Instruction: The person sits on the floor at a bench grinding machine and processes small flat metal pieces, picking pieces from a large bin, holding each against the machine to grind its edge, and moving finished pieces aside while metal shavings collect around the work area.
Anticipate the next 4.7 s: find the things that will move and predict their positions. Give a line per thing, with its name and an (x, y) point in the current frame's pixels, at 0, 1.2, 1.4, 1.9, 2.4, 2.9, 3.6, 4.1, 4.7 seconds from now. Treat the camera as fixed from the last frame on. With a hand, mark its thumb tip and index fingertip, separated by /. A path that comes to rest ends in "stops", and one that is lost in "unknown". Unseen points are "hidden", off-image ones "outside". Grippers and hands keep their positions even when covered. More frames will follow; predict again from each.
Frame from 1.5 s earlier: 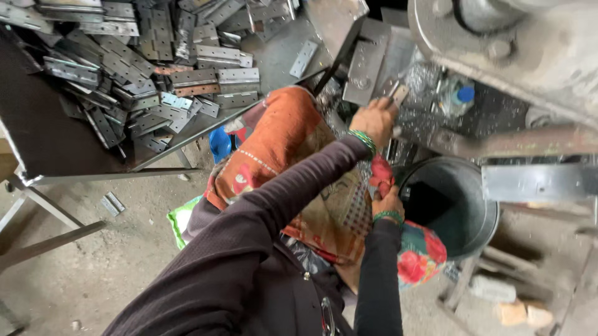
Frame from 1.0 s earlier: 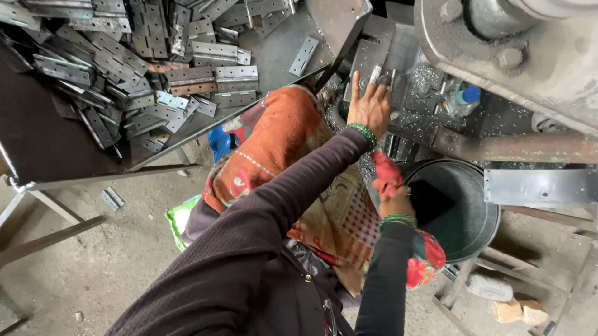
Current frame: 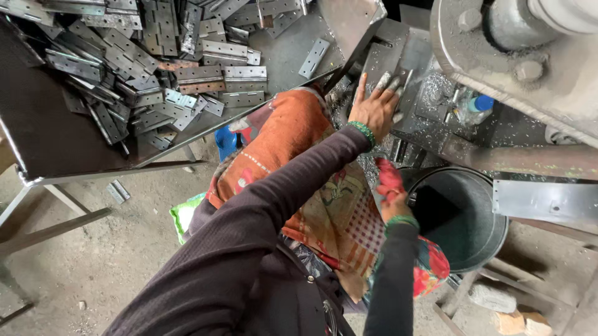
steel hinge: (403, 88) (413, 68) (415, 59) (416, 58) hidden hidden hidden hidden hidden
steel hinge: (245, 77) (245, 77) (245, 77) (245, 77) (245, 77) (250, 73) (248, 66) (264, 52) (390, 90)
left hand: (400, 113)/(400, 88) (397, 100)/(403, 80) (403, 90)/(410, 66) (394, 97)/(402, 81) (347, 102)/(357, 84) (246, 77)/(247, 55) (257, 64)/(260, 54) (250, 54)/(254, 37) (386, 95)/(392, 75)

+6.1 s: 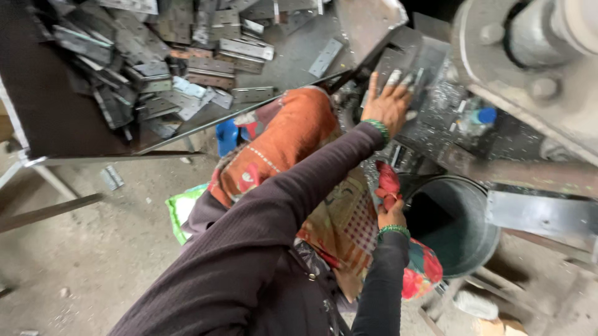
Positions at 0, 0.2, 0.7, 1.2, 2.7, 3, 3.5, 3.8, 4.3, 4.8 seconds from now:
steel hinge: (414, 86) (410, 96) (411, 94) (418, 86) (428, 70) (427, 66) (417, 88) (405, 116) (405, 77) (409, 104)
left hand: (407, 110)/(411, 86) (402, 124)/(405, 102) (400, 118)/(406, 97) (404, 114)/(411, 90) (408, 98)/(418, 79) (408, 93)/(418, 76) (411, 136)/(407, 95) (383, 131)/(396, 120) (417, 86)/(405, 74) (391, 125)/(400, 103)
right hand: (382, 205)/(401, 201) (389, 209)/(409, 204) (383, 199)/(403, 190) (380, 201)/(406, 189) (388, 204)/(405, 197) (376, 201)/(401, 188) (387, 203)/(403, 200) stops

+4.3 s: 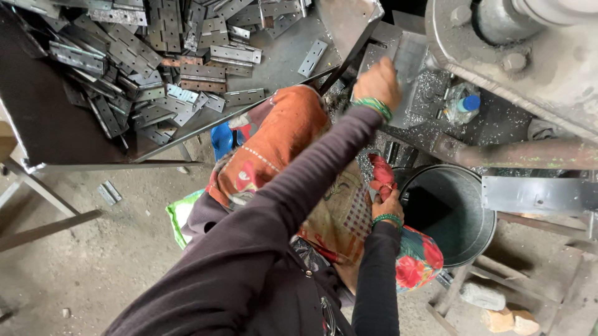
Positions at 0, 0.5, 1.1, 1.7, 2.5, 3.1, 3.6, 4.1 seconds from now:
steel hinge: (388, 73) (395, 99) (397, 96) (397, 92) (397, 93) (398, 89) (402, 83) (403, 81)
left hand: (400, 82)/(389, 70) (379, 121)/(386, 99) (385, 115)/(390, 97) (387, 120)/(389, 103) (384, 121)/(389, 104) (383, 121)/(391, 101) (392, 114)/(395, 94) (385, 117)/(394, 97)
right hand: (377, 195)/(392, 193) (379, 197)/(397, 192) (380, 198)/(398, 190) (378, 196)/(397, 189) (381, 199)/(401, 190) (382, 198)/(400, 186) (383, 196)/(402, 185) (380, 197)/(397, 185)

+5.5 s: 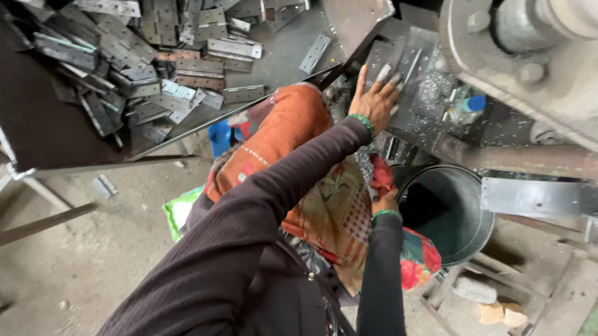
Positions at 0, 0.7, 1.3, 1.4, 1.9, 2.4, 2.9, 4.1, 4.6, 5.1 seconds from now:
steel hinge: (235, 49) (235, 49) (235, 49) (235, 49) (235, 49) (235, 47) (239, 56) (373, 75) (384, 89) (387, 106)
left hand: (395, 107)/(399, 85) (395, 106)/(400, 81) (399, 97)/(403, 76) (395, 101)/(398, 87) (387, 110)/(393, 94) (262, 59)/(252, 31) (249, 60)/(251, 43) (384, 89)/(376, 66) (382, 94)/(386, 77) (377, 132)/(382, 98)
right hand: (380, 192)/(397, 183) (377, 194)/(397, 181) (373, 192)/(393, 183) (374, 196)/(395, 186) (380, 196)/(394, 193) (379, 198)/(395, 195) stops

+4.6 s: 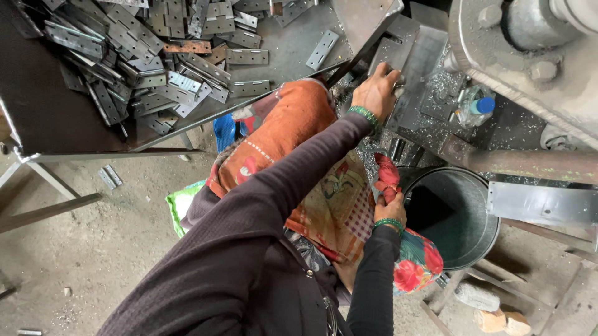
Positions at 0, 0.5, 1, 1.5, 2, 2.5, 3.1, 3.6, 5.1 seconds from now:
steel hinge: (395, 86) (398, 104) (407, 88) (407, 86) (412, 81) (414, 76) stops
left hand: (393, 91)/(398, 74) (387, 130)/(393, 96) (397, 110)/(403, 83) (397, 109)/(403, 86) (403, 111)/(407, 81) (398, 103)/(409, 82) (407, 103)/(411, 79) (397, 105)/(408, 83) (398, 105)/(408, 81)

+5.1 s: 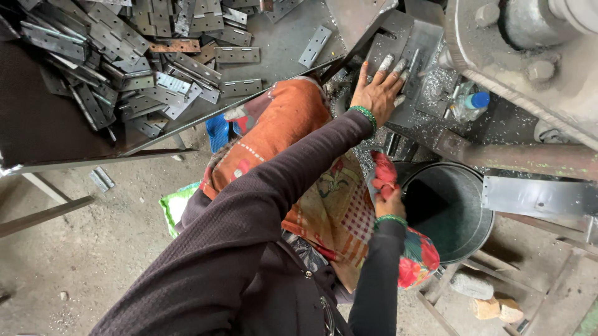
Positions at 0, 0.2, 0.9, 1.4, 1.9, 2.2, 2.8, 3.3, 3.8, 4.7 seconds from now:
steel hinge: (409, 69) (410, 66) (411, 65) (412, 64) (414, 63) (414, 63) (407, 77) (407, 76) (404, 82) (410, 72)
left hand: (393, 100)/(402, 76) (399, 97)/(404, 74) (400, 97)/(404, 74) (398, 98)/(404, 74) (404, 94)/(407, 71) (401, 96)/(407, 72) (390, 108)/(397, 90) (396, 112)/(401, 87) (391, 115)/(396, 94) (398, 107)/(402, 82)

